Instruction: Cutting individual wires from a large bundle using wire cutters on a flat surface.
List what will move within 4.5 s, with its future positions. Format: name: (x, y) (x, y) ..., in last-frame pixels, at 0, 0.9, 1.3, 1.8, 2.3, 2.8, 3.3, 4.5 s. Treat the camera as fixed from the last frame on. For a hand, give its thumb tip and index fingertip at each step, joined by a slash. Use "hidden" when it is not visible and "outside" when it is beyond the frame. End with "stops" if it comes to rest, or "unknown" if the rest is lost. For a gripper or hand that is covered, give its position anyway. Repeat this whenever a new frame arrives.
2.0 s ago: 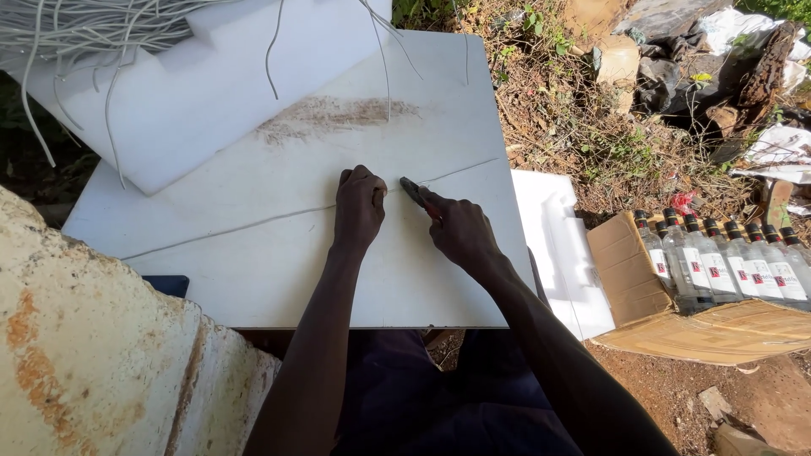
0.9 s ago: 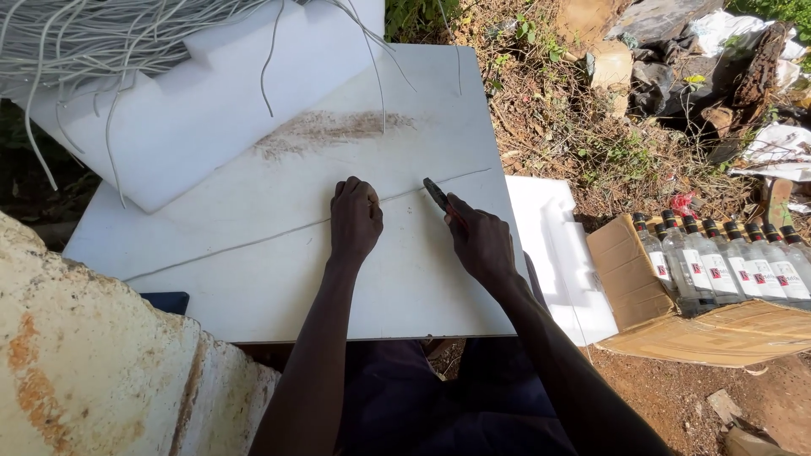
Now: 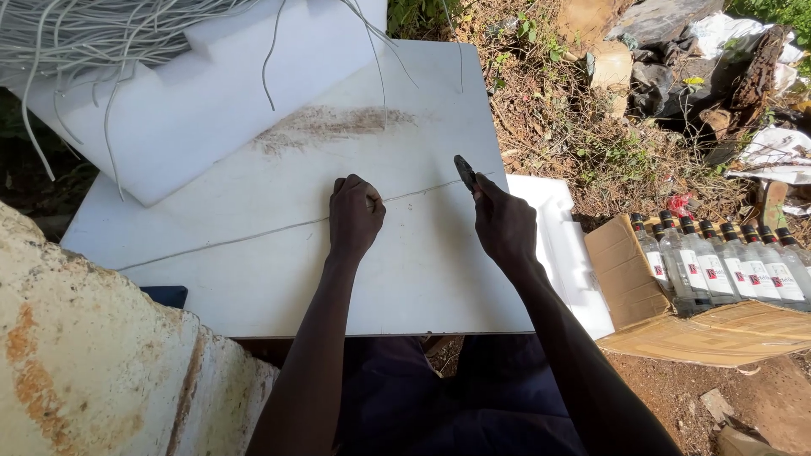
red-handled pliers: (475, 187) (461, 225) stops
gray wire: (305, 223) (298, 213) (267, 172) (510, 200) (490, 191) (489, 197) (483, 190) (576, 308)
left hand: (376, 206)/(377, 204) (374, 189)/(380, 187) (473, 184)/(467, 196) (423, 143)/(415, 143) (452, 111)/(460, 116) (454, 118)/(465, 121) (445, 109)/(454, 108) (442, 143)/(445, 145)
right hand: (483, 197)/(479, 180) (452, 233)/(464, 212) (503, 193)/(502, 190) (654, 305)/(647, 313) (568, 365)/(530, 372) (515, 204)/(480, 191) (516, 219)/(479, 207) (590, 352)/(584, 355)

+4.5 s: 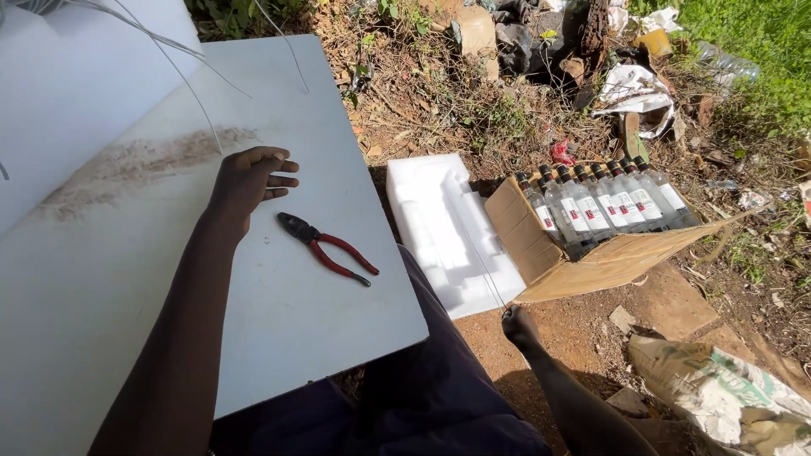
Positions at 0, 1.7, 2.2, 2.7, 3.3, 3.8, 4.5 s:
gray wire: (488, 272) hidden hidden hidden hidden (413, 376) (413, 376)
gray wire: hidden hidden hidden outside (53, 60) (114, 98) (113, 90)
left hand: (279, 157)/(288, 156) (2, 163)/(41, 156) outside outside outside (74, 44)/(132, 42) outside

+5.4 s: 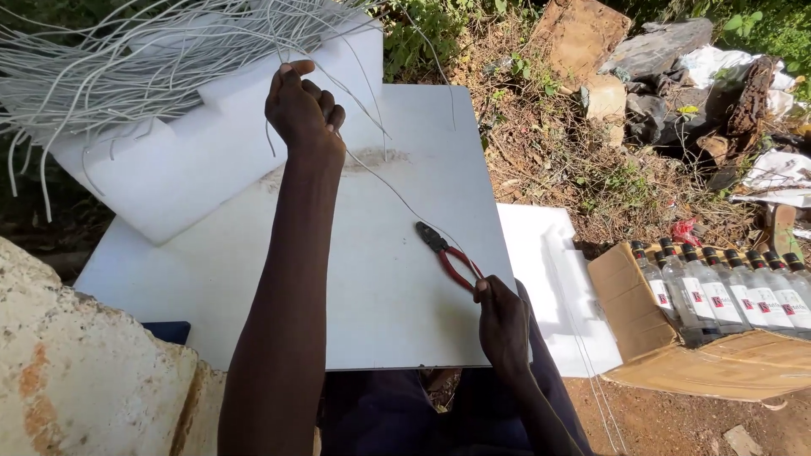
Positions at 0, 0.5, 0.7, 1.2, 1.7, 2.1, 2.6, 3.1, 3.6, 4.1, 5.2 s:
gray wire: (327, 124) (321, 115) (336, 136) (370, 137) (371, 157) (321, 183) (358, 188) (372, 210) (414, 222) (410, 231) (424, 253)
left hand: (286, 71)/(311, 71) (311, 79)/(333, 73) (348, 146)/(376, 137) (412, 201)/(410, 168) (402, 195)/(399, 160) (293, 146)/(321, 152) (330, 147)/(362, 160) (333, 158)/(369, 171) (366, 154)/(397, 152) (292, 115)/(315, 113) (298, 131)/(320, 131)
right hand: (483, 278)/(478, 306) (446, 262)/(447, 283) (425, 257)/(418, 270) (439, 272)/(425, 277) (441, 286)/(433, 295) (482, 299)/(478, 287) (439, 275)/(435, 301) (443, 273)/(446, 302) (423, 237)/(429, 264) (426, 246)/(452, 279) (436, 263)/(433, 274)

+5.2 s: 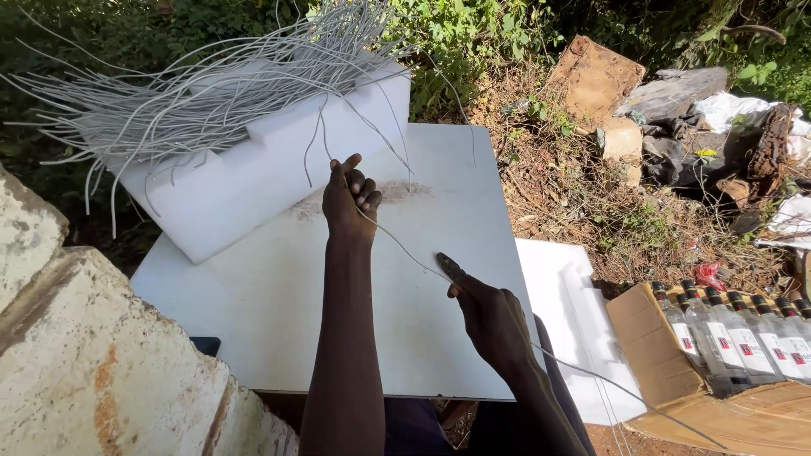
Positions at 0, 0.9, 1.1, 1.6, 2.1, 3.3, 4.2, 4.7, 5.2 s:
gray wire: (446, 279) (457, 279) (455, 286) (454, 282) (458, 284) (488, 289) (520, 320) (527, 333) (528, 325)
left hand: (337, 162)/(356, 162) (312, 142)/(332, 147) (306, 152)/(326, 163) (291, 157)/(326, 156) (317, 170)/(342, 166) (328, 165)/(348, 158) (371, 207)/(383, 208) (360, 244)/(371, 249) (365, 241)/(373, 239)
right hand: (458, 289)/(454, 299) (471, 291)/(471, 302) (464, 295)/(465, 305) (464, 292)/(459, 299) (465, 290)/(460, 293) (493, 295)/(491, 294) (410, 241)/(412, 263) (406, 268)/(417, 288) (414, 271)/(415, 276)

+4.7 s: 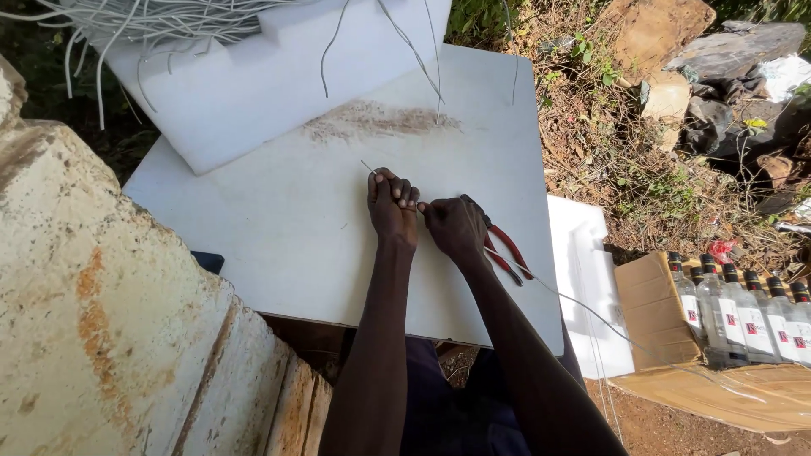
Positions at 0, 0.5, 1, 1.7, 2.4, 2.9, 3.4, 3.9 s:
gray wire: (547, 288) (548, 279) (554, 282) (549, 304) (553, 303) (549, 296) (543, 288) (553, 297)
left hand: (377, 172)/(389, 179) (382, 170)/(391, 170) (384, 171)/(394, 166) (373, 150)/(403, 146) (375, 149)/(394, 158) (404, 156)/(410, 148) (376, 143)/(400, 141) (369, 143)/(386, 153)
right hand: (425, 205)/(434, 228) (434, 209)/(433, 215) (433, 208)/(433, 217) (429, 189)/(431, 203) stops

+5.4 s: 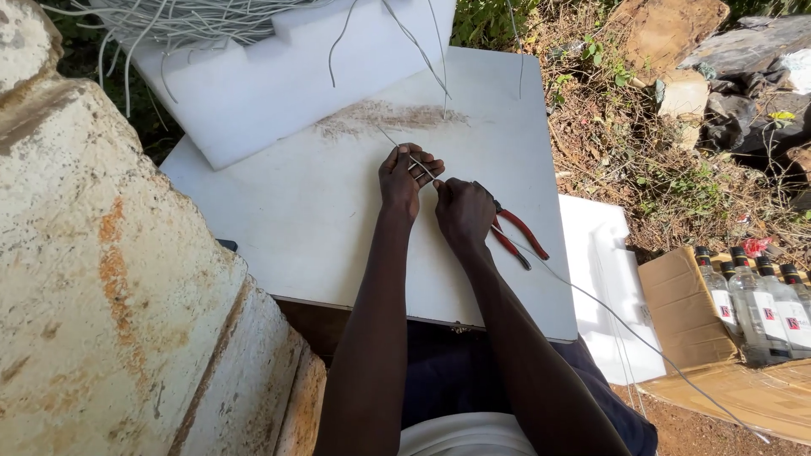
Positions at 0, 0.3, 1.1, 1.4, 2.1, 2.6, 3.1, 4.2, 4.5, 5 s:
gray wire: (568, 284) (551, 280) (527, 270) (532, 272) (535, 272) (539, 272) (539, 267) (536, 262) (536, 270) (534, 276)
left hand: (402, 149)/(420, 149) (404, 146)/(422, 148) (430, 153)/(439, 158) (427, 149)/(438, 156) (421, 147)/(433, 160) (418, 146)/(430, 159) (409, 148)/(421, 149) (410, 148)/(423, 151) (433, 153)/(440, 151) (438, 153)/(446, 151)
right hand: (439, 185)/(448, 204) (439, 180)/(447, 201) (450, 179)/(448, 189) (457, 187)/(449, 191) (441, 176)/(432, 181) (435, 174)/(429, 184) (446, 185)/(445, 205) (453, 185)/(461, 213) (461, 183)/(462, 204) (460, 191)/(458, 208)

